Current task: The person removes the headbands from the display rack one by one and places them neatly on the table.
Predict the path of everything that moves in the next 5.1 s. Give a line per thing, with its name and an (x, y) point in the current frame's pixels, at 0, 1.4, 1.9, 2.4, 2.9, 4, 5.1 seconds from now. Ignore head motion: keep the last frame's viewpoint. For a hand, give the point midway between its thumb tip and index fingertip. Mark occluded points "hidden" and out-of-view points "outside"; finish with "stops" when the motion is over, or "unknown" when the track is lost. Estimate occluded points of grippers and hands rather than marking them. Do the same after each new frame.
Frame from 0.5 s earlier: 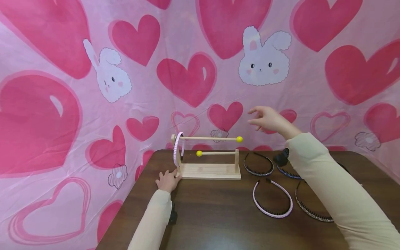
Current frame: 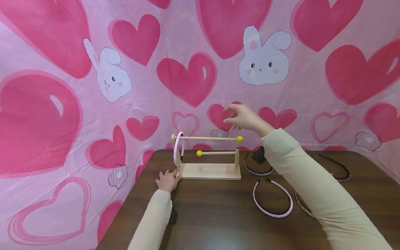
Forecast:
light pink toothed headband: (178, 149) (178, 149) (178, 149) (178, 149) (182, 144) (199, 135) (235, 131)
right hand: (224, 117) (179, 139) (174, 143) (171, 146) (177, 142) (198, 131) (237, 127)

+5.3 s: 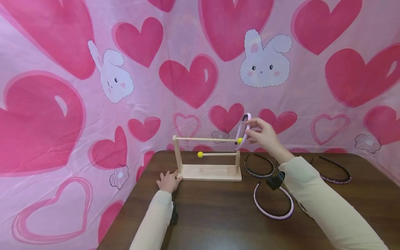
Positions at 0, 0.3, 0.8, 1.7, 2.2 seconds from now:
light pink toothed headband: (243, 131) (254, 132) (275, 133) (323, 148) (337, 157)
right hand: (246, 128) (258, 127) (281, 129) (332, 145) (350, 154)

